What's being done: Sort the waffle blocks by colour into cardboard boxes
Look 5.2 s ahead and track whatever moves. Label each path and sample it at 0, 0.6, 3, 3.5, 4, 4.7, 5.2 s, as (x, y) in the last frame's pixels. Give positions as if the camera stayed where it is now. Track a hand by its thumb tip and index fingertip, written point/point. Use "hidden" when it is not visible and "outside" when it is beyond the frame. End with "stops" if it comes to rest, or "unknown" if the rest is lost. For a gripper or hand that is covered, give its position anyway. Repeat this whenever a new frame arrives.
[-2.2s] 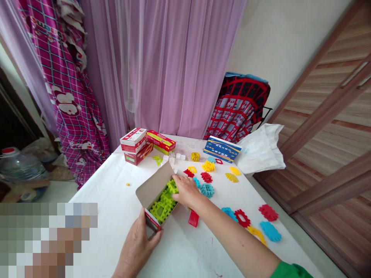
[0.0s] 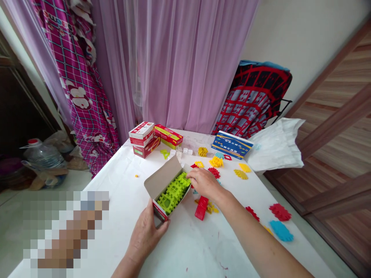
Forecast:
red cardboard box with open lid: (169, 191) (166, 192) hidden hidden (149, 194) (150, 191) hidden
lime green triangular waffle piece: (165, 154) (165, 154) (165, 154) (163, 155) (156, 171) hidden hidden
right hand: (191, 179)/(185, 180) (186, 182)/(182, 184) (169, 151)/(169, 153) (166, 155)/(164, 157) (160, 171)/(161, 170) (162, 159)/(161, 161) (164, 152)/(161, 151)

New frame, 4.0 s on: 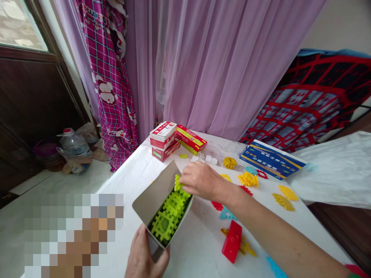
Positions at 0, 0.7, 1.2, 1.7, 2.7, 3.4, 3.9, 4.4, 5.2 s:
red cardboard box with open lid: (166, 208) (168, 206) hidden hidden (168, 201) (167, 202) (171, 205) (169, 203) (171, 202)
lime green stick piece: (183, 156) (183, 156) (183, 156) (190, 157) (177, 201) (175, 203) (179, 205) hidden hidden
small green waffle piece: (207, 184) (207, 184) (207, 184) (207, 184) (207, 184) (207, 184) (207, 177) (181, 207) hidden
right hand: (183, 185)/(184, 184) (187, 170)/(184, 171) (185, 158)/(181, 155) (190, 163)/(187, 157) (220, 249)/(205, 246) (216, 186)/(211, 185) (214, 180)/(211, 180) (186, 218)/(181, 217) (164, 222)/(160, 219)

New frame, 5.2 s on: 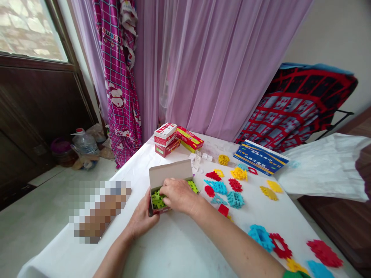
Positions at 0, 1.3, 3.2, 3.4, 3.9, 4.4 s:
red cardboard box with open lid: (171, 186) (160, 175) (174, 162) stops
blue cardboard box: (260, 158) (260, 158) (276, 152) (267, 176) (187, 241) (186, 240)
left hand: (155, 213)/(159, 190) (162, 191)/(145, 186) (199, 204)/(185, 186) (230, 211)/(213, 191) (194, 259)/(187, 240) (173, 226)/(173, 223)
right hand: (165, 198)/(162, 197) (277, 252)/(266, 250) (301, 163)/(296, 164) (303, 190)/(295, 196) outside outside

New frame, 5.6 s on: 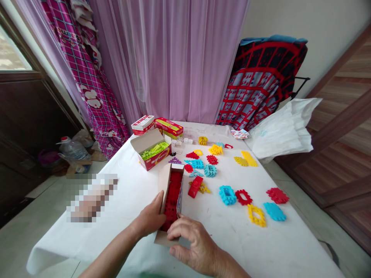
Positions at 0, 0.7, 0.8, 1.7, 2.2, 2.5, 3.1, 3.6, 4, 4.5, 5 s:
blue cardboard box: (171, 201) (160, 197) stops
left hand: (165, 216)/(168, 194) (147, 200)/(156, 186) (146, 200)/(154, 187) (143, 194)/(149, 189) stops
right hand: (169, 253)/(166, 243) (171, 202)/(176, 207) (172, 205)/(175, 209) (173, 199)/(171, 191) (167, 208)/(166, 193) (166, 207)/(168, 193) (170, 194)/(169, 191) (165, 202)/(171, 192) (170, 197)/(171, 191) (170, 195)/(172, 189) (179, 191)/(177, 189)

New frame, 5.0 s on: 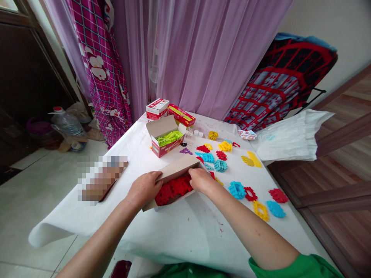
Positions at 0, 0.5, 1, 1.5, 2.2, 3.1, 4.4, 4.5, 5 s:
right hand: (193, 182)/(189, 179) (192, 186)/(188, 179) (188, 191)/(185, 184) (190, 190)/(188, 177) (196, 184)/(194, 182) (187, 187)/(183, 187) (191, 185)/(187, 184) (189, 187)/(184, 186) (187, 189)/(182, 187)

